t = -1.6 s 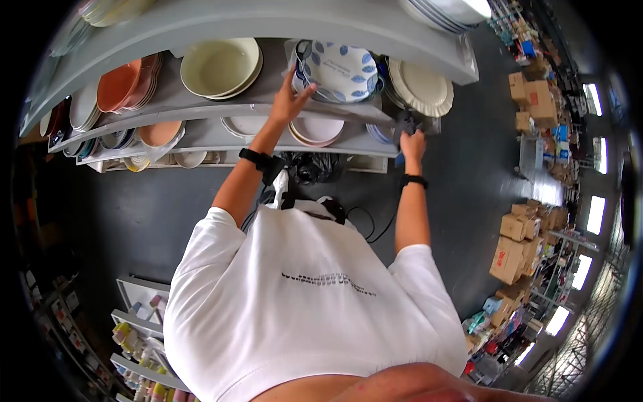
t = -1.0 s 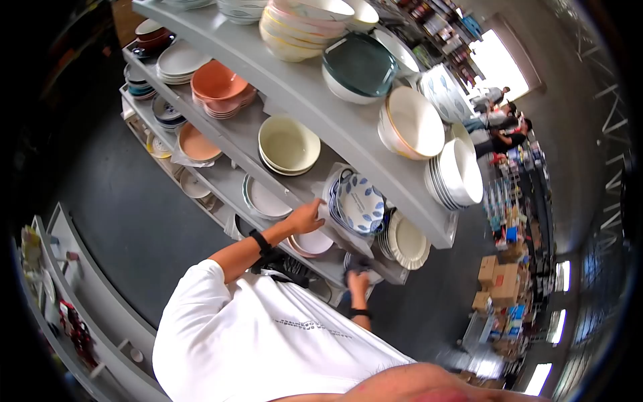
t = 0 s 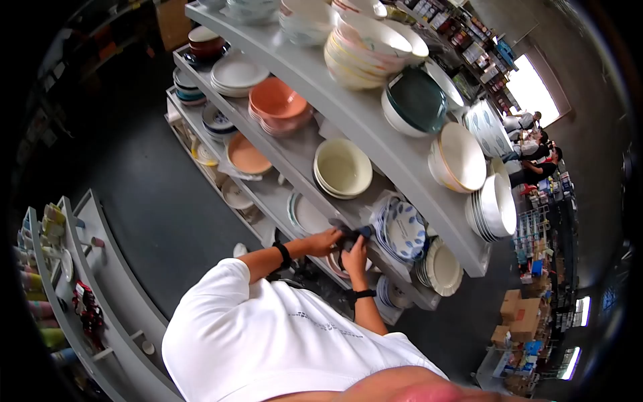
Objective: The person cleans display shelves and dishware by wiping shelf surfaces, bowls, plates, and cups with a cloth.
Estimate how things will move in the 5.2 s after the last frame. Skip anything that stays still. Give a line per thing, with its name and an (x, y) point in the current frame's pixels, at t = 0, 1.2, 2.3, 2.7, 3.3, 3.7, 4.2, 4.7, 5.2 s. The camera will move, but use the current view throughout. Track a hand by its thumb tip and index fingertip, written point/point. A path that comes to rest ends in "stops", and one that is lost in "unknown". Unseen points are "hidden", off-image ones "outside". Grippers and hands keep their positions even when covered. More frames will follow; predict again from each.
dark gray cleaning cloth: (351, 236) (269, 157) (219, 95) (209, 89) (187, 67) (188, 74) (176, 48) (174, 56) (175, 47)
left hand: (336, 251)/(344, 236) (247, 179)/(261, 163) (207, 100)/(213, 87) (198, 100)/(208, 83) (177, 72)/(182, 60) (177, 80)/(181, 72) (173, 50)/(175, 44) (167, 61)/(170, 59) (171, 47)/(175, 47)
right hand: (345, 248)/(361, 232) (275, 173)/(281, 158) (212, 113)/(215, 99) (201, 100)/(198, 94) (186, 74)/(185, 69) (189, 79)/(187, 76) (172, 57)/(173, 52) (169, 67)/(171, 59) (168, 57)/(176, 46)

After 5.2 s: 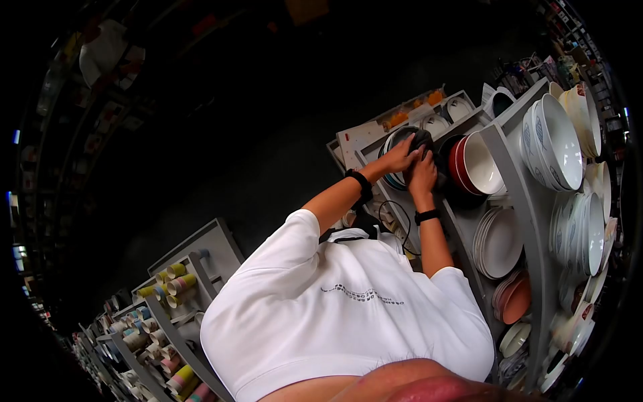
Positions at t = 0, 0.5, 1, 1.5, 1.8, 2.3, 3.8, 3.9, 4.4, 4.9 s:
dark gray cleaning cloth: (422, 144) (418, 142) (424, 142) (426, 142) (430, 148) (433, 148) (500, 101) (506, 100) (499, 111) (531, 82)
left hand: (421, 150)/(413, 130) (433, 128)/(424, 126) (427, 135)/(420, 131) (427, 134)/(420, 137) (428, 137)/(423, 139) (431, 131)/(434, 136) (521, 94)/(533, 100) (524, 92)/(532, 97) (505, 97)/(525, 102) (533, 75)/(546, 79)
right hand: (408, 160)/(423, 142) (425, 147)/(433, 134) (418, 151)/(433, 135) (415, 141)/(431, 133) (412, 146)/(432, 133) (414, 146)/(432, 134) (443, 67)/(454, 59) (442, 27)/(460, 16) outside outside

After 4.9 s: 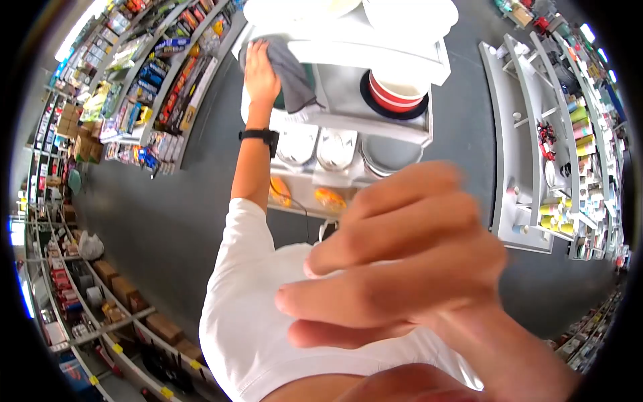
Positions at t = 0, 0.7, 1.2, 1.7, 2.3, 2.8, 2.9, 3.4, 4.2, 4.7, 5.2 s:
dark gray cleaning cloth: (286, 74) (274, 84) (331, 70) (276, 66) (342, 79) (436, 121) (453, 157) (480, 223) (548, 250) (556, 219) (581, 211)
left hand: (265, 78)/(265, 55) (263, 70)/(252, 56) (337, 69)/(308, 61) (283, 61)/(258, 62) (305, 69)/(285, 56) (435, 120)/(436, 115) (442, 151)/(442, 150) (498, 260)/(505, 249) (538, 246)/(543, 236) (555, 205)/(561, 202) (611, 167)/(614, 159)
right hand: (296, 304)/(303, 293) (419, 92)/(447, 73) (431, 83)/(440, 74) (432, 81)/(439, 74) (432, 86)/(437, 81) (453, 96)/(464, 84) (464, 133)/(466, 126) (455, 242)/(457, 222) (561, 254)/(560, 245) (552, 239)/(553, 241) (580, 205)/(578, 210)

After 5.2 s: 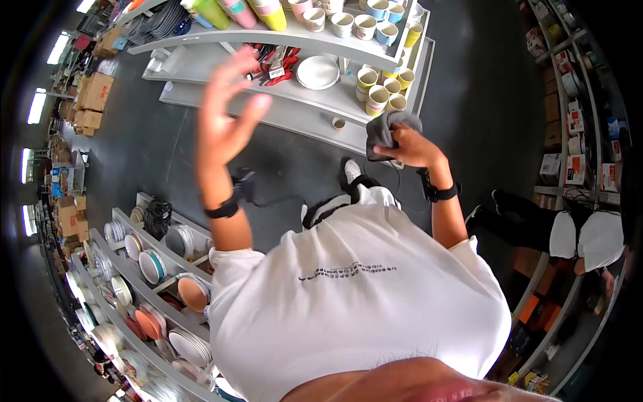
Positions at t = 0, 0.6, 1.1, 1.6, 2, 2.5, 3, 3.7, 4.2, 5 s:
dark gray cleaning cloth: (390, 134) (380, 46) (341, 49) (352, 47) (368, 55) (332, 42) (342, 46) (347, 51) (296, 41) (322, 45)
right hand: (376, 146)/(385, 141) (379, 60)/(389, 58) (347, 60)/(361, 52) (340, 58)/(350, 51) (376, 71)/(380, 60) (341, 64)/(344, 52) (343, 67)/(350, 53) (402, 48)/(408, 49) (324, 77)/(329, 74) (335, 58)/(339, 45)

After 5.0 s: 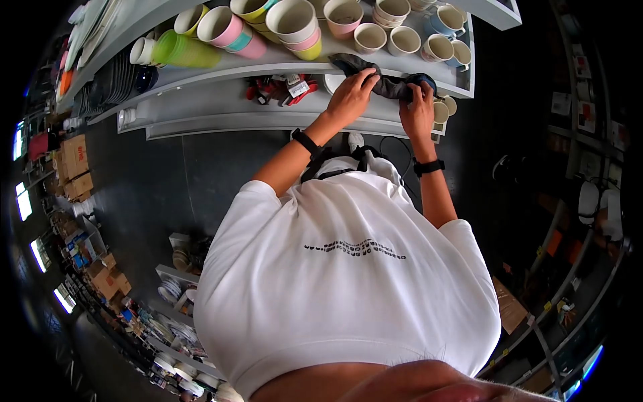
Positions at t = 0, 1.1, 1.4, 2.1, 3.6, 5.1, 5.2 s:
dark gray cleaning cloth: (387, 83) (274, 81) (349, 85) (274, 85) (168, 99) (227, 85) (245, 81)
left hand: (367, 93)/(378, 78) (261, 89)/(255, 82) (325, 94)/(319, 83) (251, 84)/(272, 93) (151, 105)/(155, 97) (216, 94)/(214, 80) (237, 98)/(238, 78)
right hand: (405, 99)/(410, 84) (302, 90)/(305, 75) (368, 94)/(375, 84) (283, 96)/(286, 81) (178, 107)/(174, 96) (237, 100)/(238, 89) (260, 98)/(258, 87)

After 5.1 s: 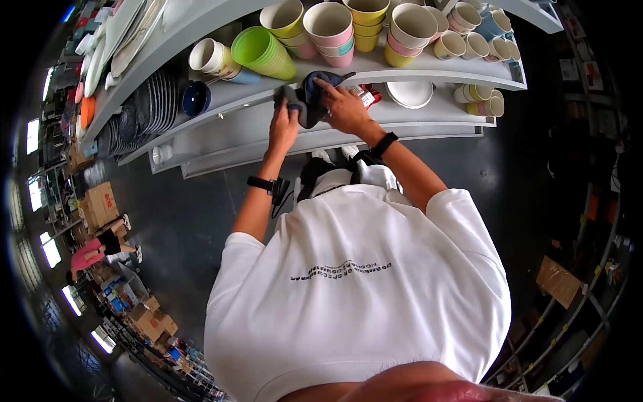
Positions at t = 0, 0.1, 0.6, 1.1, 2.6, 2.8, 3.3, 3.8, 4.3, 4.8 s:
dark gray cleaning cloth: (310, 97) (331, 92) (364, 88) (254, 109) (152, 152) (156, 145) (144, 169) (148, 157) (145, 153) (131, 167)
left hand: (298, 109)/(289, 94) (325, 111)/(322, 90) (360, 100)/(362, 80) (256, 122)/(246, 104) (155, 151)/(152, 145) (149, 159)/(146, 151) (130, 165)/(127, 160) (148, 160)/(146, 151) (152, 165)/(145, 153) (130, 174)/(122, 164)
right hand: (328, 112)/(326, 101) (351, 109)/(348, 97) (364, 104)/(365, 86) (262, 125)/(252, 108) (181, 161)/(181, 145) (179, 161)/(170, 151) (157, 167)/(158, 165) (148, 165)/(148, 156) (148, 166)/(141, 152) (134, 167)/(130, 156)

